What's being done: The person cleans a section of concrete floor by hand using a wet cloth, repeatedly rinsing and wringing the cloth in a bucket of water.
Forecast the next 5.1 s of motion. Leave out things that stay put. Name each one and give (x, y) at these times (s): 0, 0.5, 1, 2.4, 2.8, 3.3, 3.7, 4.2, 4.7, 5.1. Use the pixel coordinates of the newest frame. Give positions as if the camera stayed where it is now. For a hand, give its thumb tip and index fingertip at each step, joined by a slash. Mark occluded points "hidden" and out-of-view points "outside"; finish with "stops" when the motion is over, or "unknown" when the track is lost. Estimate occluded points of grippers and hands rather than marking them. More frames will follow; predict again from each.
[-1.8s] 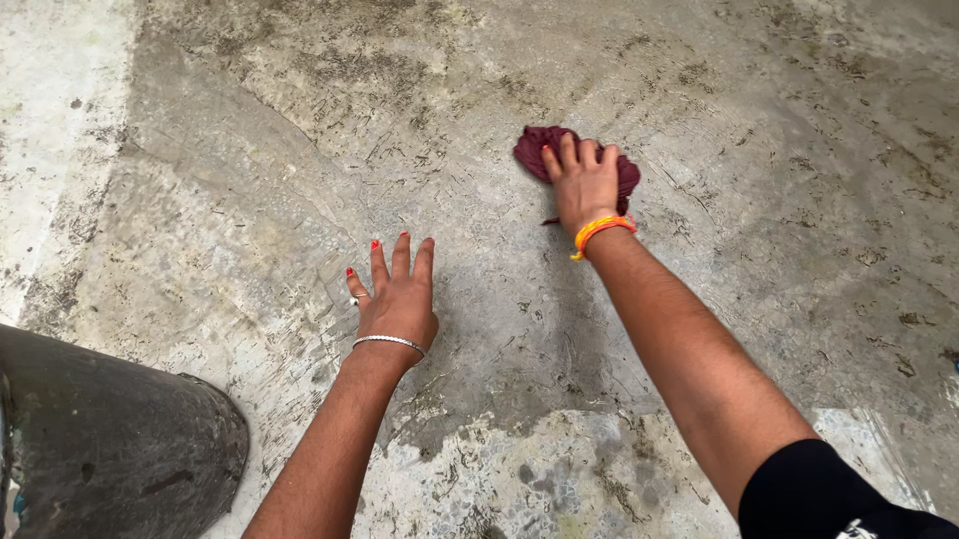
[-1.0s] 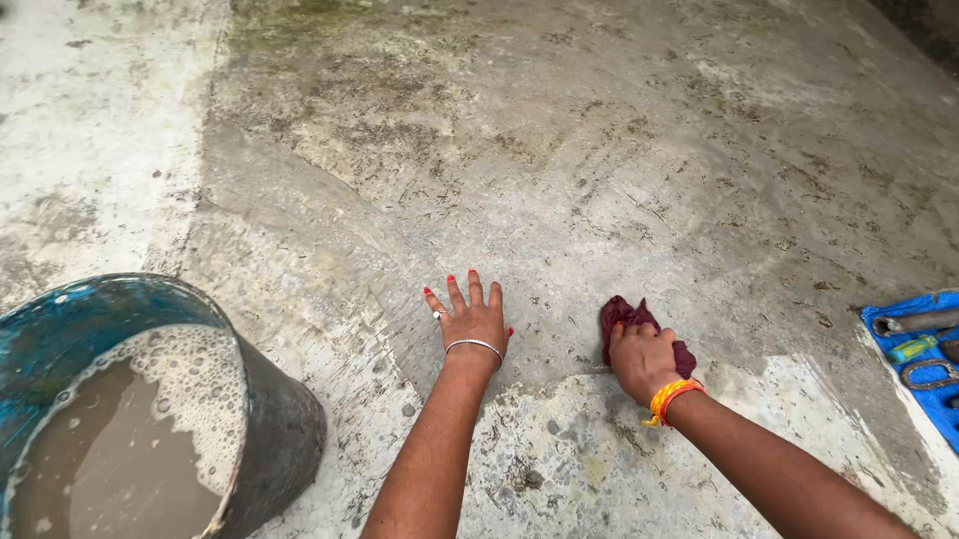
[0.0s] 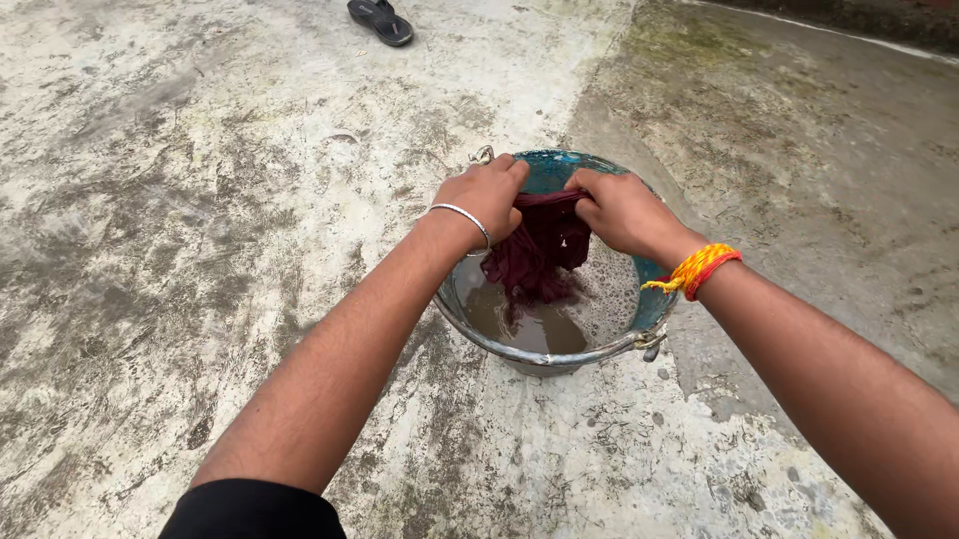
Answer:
maroon cloth: (539, 244) (567, 234) (593, 225) (595, 219) (558, 283) (563, 269) (567, 255) (528, 286) (524, 279) (520, 272)
left hand: (507, 214)/(514, 185) (517, 288)/(524, 272) (522, 272)/(534, 261) (533, 282)/(541, 240) (514, 319)/(530, 268) (508, 365)/(535, 300) (518, 350)/(532, 293) (488, 299)/(484, 277) (495, 335)/(496, 314) (507, 262)/(508, 245)
right hand: (580, 202)/(571, 192) (571, 291)/(563, 281) (579, 173)/(573, 157) (622, 129)/(607, 118) (557, 257)/(549, 236) (585, 330)/(564, 313) (614, 194)/(592, 179) (584, 271)/(572, 248) (569, 335)/(533, 294) (524, 285)/(512, 246)

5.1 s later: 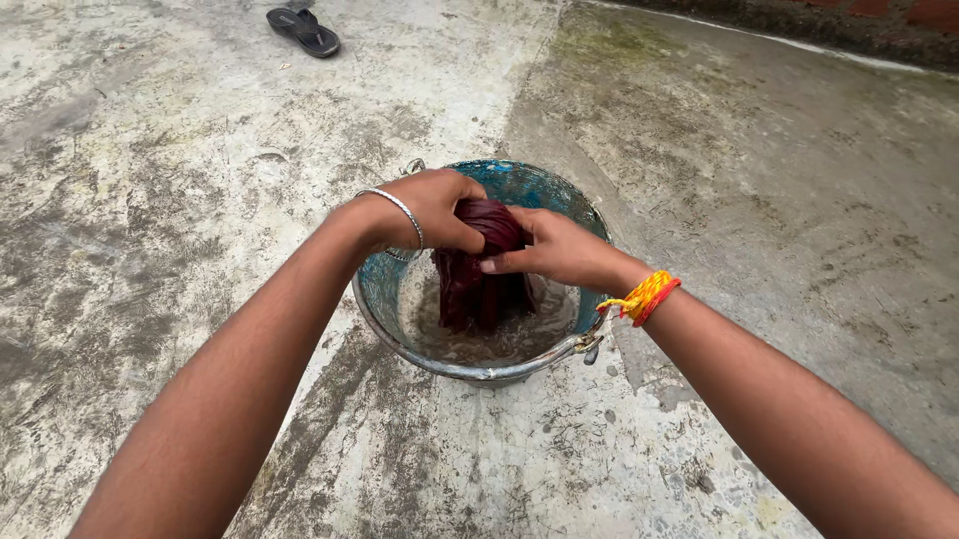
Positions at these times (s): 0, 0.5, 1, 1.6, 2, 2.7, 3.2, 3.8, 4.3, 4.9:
maroon cloth: (482, 258) (486, 280) (507, 270) (539, 255) (540, 261) (542, 270) (544, 260) (548, 248) (524, 290) (533, 285)
left hand: (469, 248)/(469, 231) (453, 297)/(451, 255) (456, 296)/(473, 273) (464, 273)/(475, 255) (463, 274)/(473, 257) (463, 263)/(476, 237) (460, 266)/(480, 238) (460, 261)/(476, 221) (466, 256)/(480, 218) (472, 252)/(482, 224)
right hand: (486, 271)/(473, 232) (496, 288)/(488, 266) (553, 321)/(545, 305) (566, 250)/(519, 201) (540, 326)/(536, 320) (568, 259)/(523, 216) (559, 336)/(538, 327) (587, 232)/(529, 187) (522, 288)/(529, 260) (520, 310)/(507, 283)

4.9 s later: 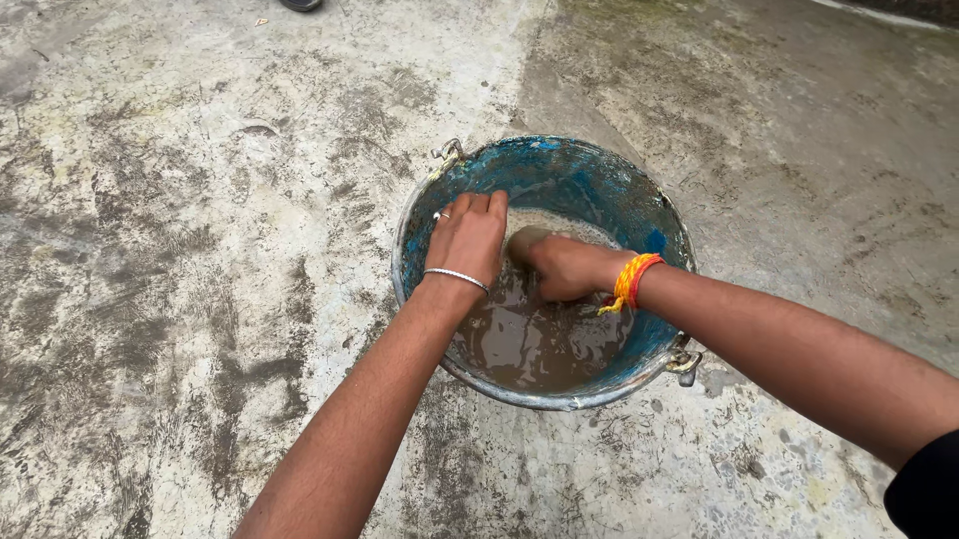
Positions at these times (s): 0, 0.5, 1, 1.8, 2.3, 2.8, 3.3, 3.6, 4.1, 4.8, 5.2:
maroon cloth: (554, 271) (568, 266) (562, 232) (551, 171) (562, 197) (563, 215) (551, 225) (557, 264) (519, 243) (517, 234) (545, 215)
left hand: (486, 236)/(496, 206) (482, 238)/(494, 209) (480, 248)/(492, 220) (561, 261)/(535, 157) (567, 192)/(566, 127) (585, 259)/(549, 174) (545, 221)/(572, 241) (564, 276)/(564, 276) (493, 257)/(493, 225) (484, 216)/(487, 210) (534, 269)/(518, 205)
right hand: (537, 296)/(521, 267) (554, 235)/(539, 212) (576, 308)/(553, 304) (612, 122)/(577, 91) (586, 261)/(598, 165) (587, 196)/(572, 161) (579, 240)/(586, 148) (577, 225)/(560, 200) (535, 269)/(529, 232) (526, 278)/(508, 243) (601, 214)/(578, 166)

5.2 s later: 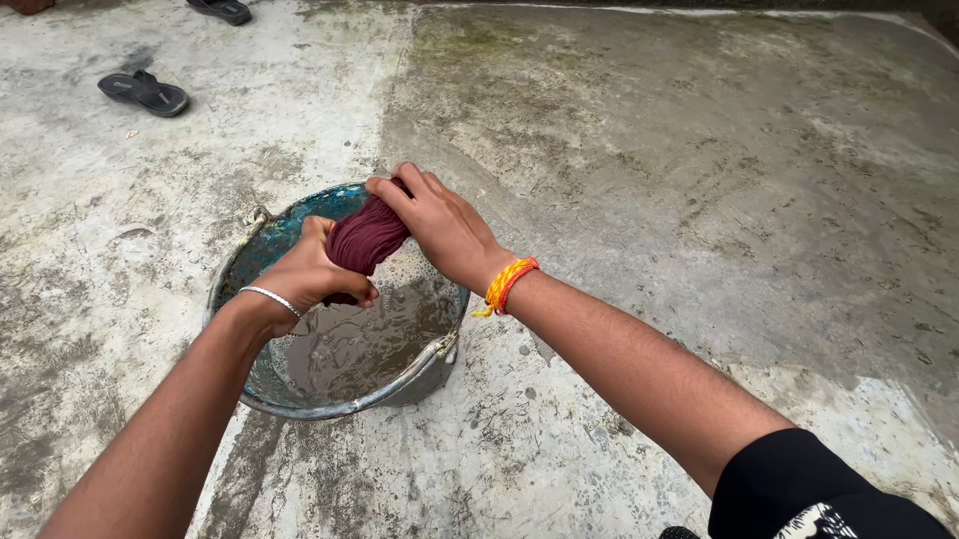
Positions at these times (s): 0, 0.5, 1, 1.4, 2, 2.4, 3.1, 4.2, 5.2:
maroon cloth: (366, 237) (554, 155) (711, 229) (677, 244) (657, 264) (685, 252) (702, 238) (704, 229) (690, 256)
left hand: (368, 287)/(344, 234) (573, 194)/(520, 139) (625, 275)/(598, 244) (651, 268)/(636, 269) (629, 234)/(636, 223) (648, 259)/(644, 260) (660, 225)/(664, 225) (585, 227)/(569, 236) (606, 346)/(584, 267)
right hand: (419, 221)/(376, 185) (581, 161)/(574, 145) (702, 219)/(691, 190) (720, 229)/(708, 201) (668, 302)/(658, 266) (689, 236)/(690, 218) (734, 195)/(743, 198) (787, 184)/(784, 170) (664, 274)/(682, 229)

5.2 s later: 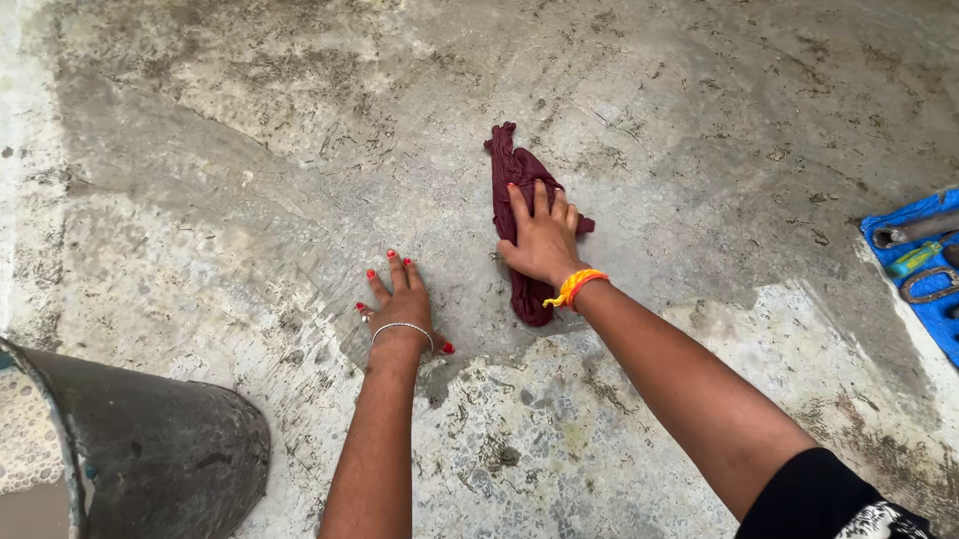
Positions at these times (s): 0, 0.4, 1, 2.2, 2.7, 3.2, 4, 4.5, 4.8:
maroon cloth: (524, 217) (457, 200) (665, 238) (825, 265) (796, 212) (911, 305) outside (512, 347) (681, 230)
left hand: (448, 355)/(405, 260) (437, 361)/(395, 268) (440, 362)/(400, 273) (634, 347)/(651, 253) (627, 316)/(646, 260) (787, 354)/(816, 321) (735, 334)/(772, 284) (662, 285)/(671, 246) (713, 288)/(737, 248)
right hand: (500, 247)/(509, 184) (491, 216)/(456, 197) (651, 268)/(625, 211) (819, 311)/(787, 248) (798, 247)/(773, 200) (936, 361)/(895, 298) outside/(948, 446) (497, 410)/(480, 362) (680, 279)/(683, 235)

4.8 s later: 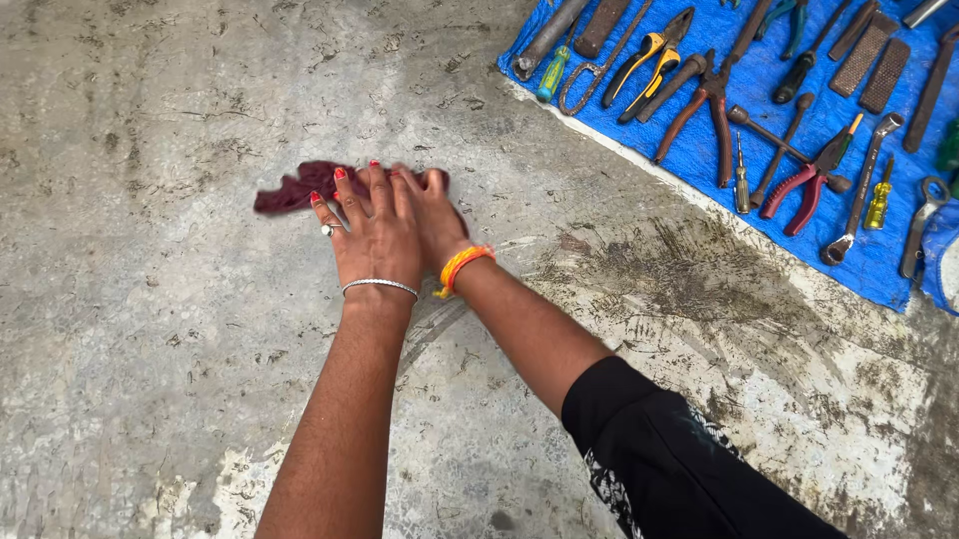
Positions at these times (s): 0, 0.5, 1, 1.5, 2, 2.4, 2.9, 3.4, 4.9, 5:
maroon cloth: (342, 186) (682, 283) (319, 177) (99, 282) (402, 33) (70, 211) (388, 90) (268, 234) (253, 280) (332, 216)
left hand: (395, 228)/(390, 177) (375, 236)/(374, 184) (259, 247)/(227, 199) (167, 277)/(142, 231) (194, 324)/(112, 235) (198, 322)/(125, 234) (192, 333)/(109, 255) (226, 379)/(116, 334) (246, 377)/(200, 329) (283, 371)/(237, 317)
right hand: (377, 230)/(347, 189) (717, 343)/(671, 276) (330, 219)/(268, 186) (182, 293)/(149, 271) (390, 62)/(378, 1) (95, 231)/(47, 240) (403, 134)/(367, 70) (305, 245)/(262, 163) (301, 293)/(246, 283) (390, 241)/(332, 218)

